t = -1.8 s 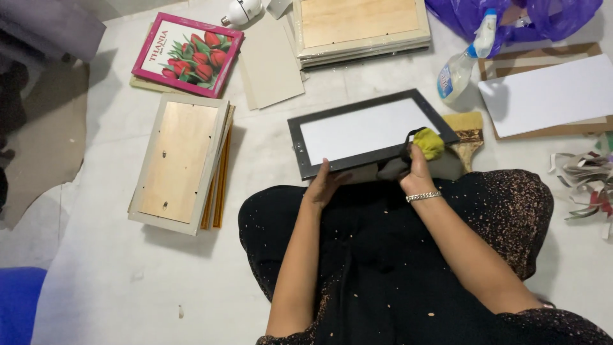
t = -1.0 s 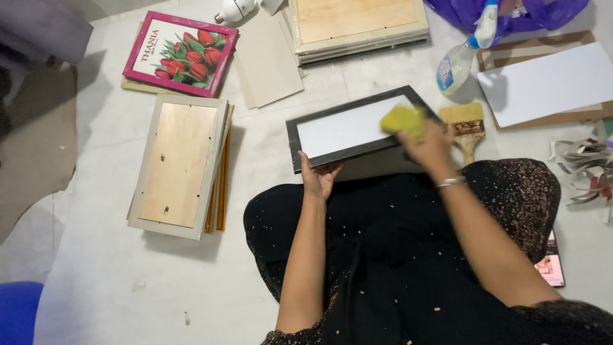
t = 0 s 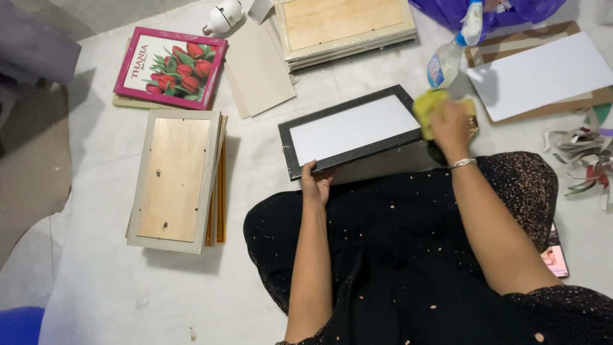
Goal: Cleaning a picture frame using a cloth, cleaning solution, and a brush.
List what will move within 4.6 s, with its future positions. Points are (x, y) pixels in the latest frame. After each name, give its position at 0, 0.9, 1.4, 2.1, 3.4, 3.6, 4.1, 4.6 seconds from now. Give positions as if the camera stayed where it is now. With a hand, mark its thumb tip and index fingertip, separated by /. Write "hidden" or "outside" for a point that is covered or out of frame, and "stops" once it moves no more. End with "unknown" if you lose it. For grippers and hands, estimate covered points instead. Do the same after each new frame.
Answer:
black picture frame: (354, 131) (370, 128) (361, 129) (341, 125) (351, 78) (353, 46) (354, 1) (353, 9)
yellow and black cloth: (432, 111) (307, 110) (361, 108) (410, 107) (432, 129) stops
left hand: (313, 158)/(316, 159) (338, 170)/(346, 163) (333, 162)/(338, 160) (317, 160)/(318, 160) (308, 117)/(309, 114) (304, 78)/(307, 78) (303, 38)/(300, 44) (305, 39)/(300, 49)
right hand: (431, 116)/(438, 116) (291, 129)/(280, 114) (359, 126)/(358, 115) (410, 126)/(405, 117) (438, 79)/(430, 75) (436, 44)/(431, 47) (425, 3)/(422, 7) (424, 8)/(426, 13)

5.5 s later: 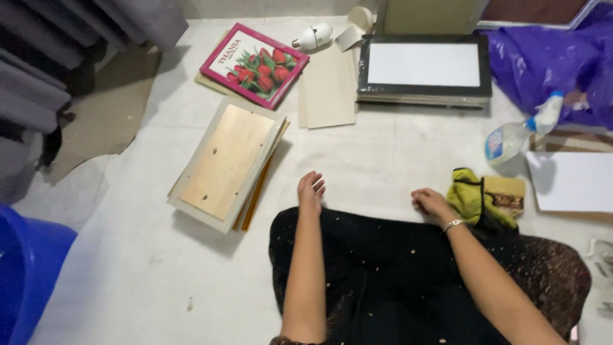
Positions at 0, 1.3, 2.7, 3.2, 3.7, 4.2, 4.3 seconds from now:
grey frame with wooden backing: (227, 163) (219, 147) (399, 159) (392, 164) stops
left hand: (312, 173)/(312, 172) (216, 208)/(202, 212) (330, 172)/(327, 163) (329, 178)/(323, 171) (329, 178)/(318, 173) stops
right hand: (415, 196)/(413, 193) (275, 108)/(285, 100) (467, 198)/(467, 196) (455, 201)/(456, 201) (465, 195)/(462, 199) (474, 213)/(476, 208) (472, 219)/(476, 208)

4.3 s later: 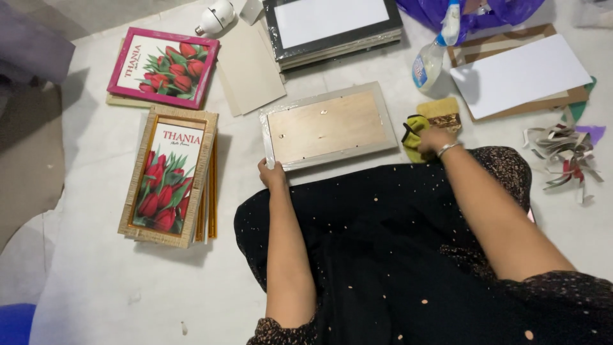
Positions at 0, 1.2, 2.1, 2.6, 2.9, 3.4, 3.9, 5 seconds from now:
wide paint brush: (441, 119) (435, 96) (413, 122) (275, 149) (341, 124) (334, 110) (318, 106) (285, 109)
left hand: (279, 162)/(267, 159) (283, 169)/(272, 159) (293, 181)/(263, 158) (286, 178)/(254, 159) (294, 180)/(256, 163) (294, 182)/(256, 164) (288, 183)/(254, 162) (288, 181)/(254, 161)
right hand: (418, 149)/(419, 139) (448, 102)/(456, 94) (409, 120)/(415, 113) (271, 144)/(275, 140) (344, 103)/(347, 105) (321, 98)/(327, 93) (315, 79)/(323, 91) (281, 97)/(286, 98)

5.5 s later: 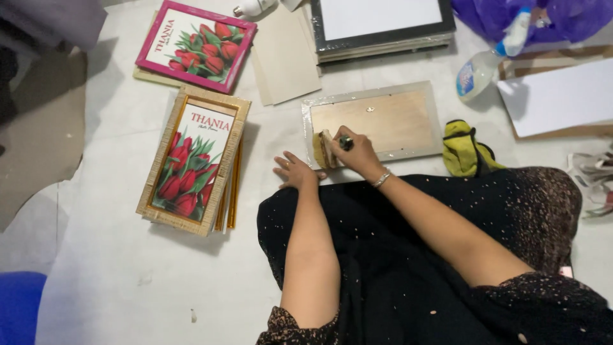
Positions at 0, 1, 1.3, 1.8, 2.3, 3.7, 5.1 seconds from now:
wide paint brush: (329, 148) (436, 103) (444, 57) (320, 106) (393, 118) (483, 119) (413, 117)
left hand: (321, 175)/(285, 153) (320, 180)/(284, 155) (326, 177)/(284, 156) (318, 176)/(284, 153) (318, 176)/(286, 151) (326, 171)/(306, 148) (420, 112)/(410, 106)
right hand: (330, 145)/(334, 141) (432, 85)/(441, 86) (445, 49)/(451, 53) (313, 105)/(317, 97) (405, 99)/(411, 102) (477, 119)/(482, 117) (462, 120)/(457, 120)

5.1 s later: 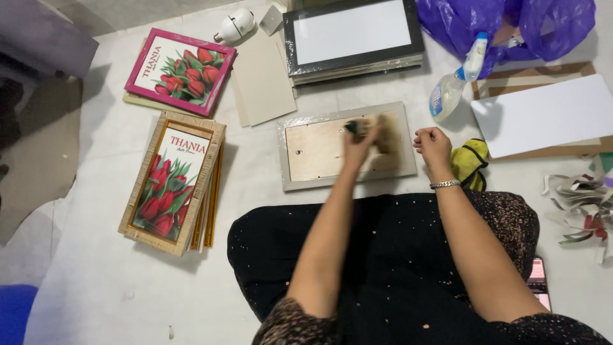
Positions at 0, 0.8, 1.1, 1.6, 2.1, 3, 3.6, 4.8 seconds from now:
wide paint brush: (374, 131) (322, 122) (370, 117) (272, 129) (272, 124) (255, 177) (250, 151) (247, 156)
left hand: (380, 127)/(372, 121) (328, 117)/(320, 118) (369, 112)/(360, 112) (272, 125)/(264, 122) (280, 120)/(272, 115) (260, 170)/(258, 171) (258, 173)/(261, 168) (292, 179)/(277, 170)
right hand: (421, 134)/(417, 134) (410, 136)/(406, 136) (412, 136)/(408, 136) (406, 138)/(402, 139) (407, 140)/(404, 141) (407, 143)/(403, 144) (411, 143)/(407, 144) (405, 160)/(411, 159)

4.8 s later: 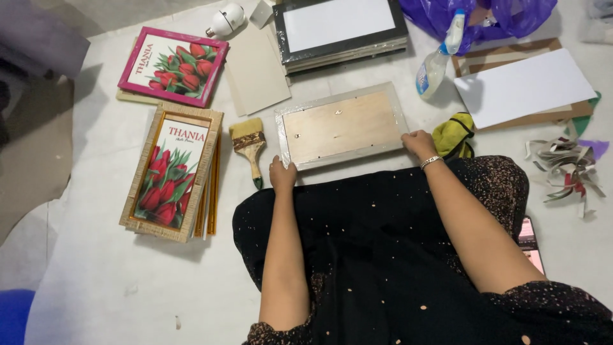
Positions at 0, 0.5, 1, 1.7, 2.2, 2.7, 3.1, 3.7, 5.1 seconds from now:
left hand: (292, 164)/(277, 157) (294, 163)/(282, 165) (296, 164)/(284, 165) (301, 174)/(281, 161) (309, 175)/(283, 162) (309, 176)/(283, 163) (310, 176)/(283, 162) (318, 164)/(318, 161) (318, 160)/(320, 160)
right hand: (401, 141)/(407, 140) (404, 142)/(411, 139) (404, 143)/(412, 141) (404, 141)/(411, 140) (406, 141)/(412, 142) (409, 131)/(405, 130) (381, 145)/(378, 140) (374, 164)/(373, 153) (375, 165)/(372, 152)

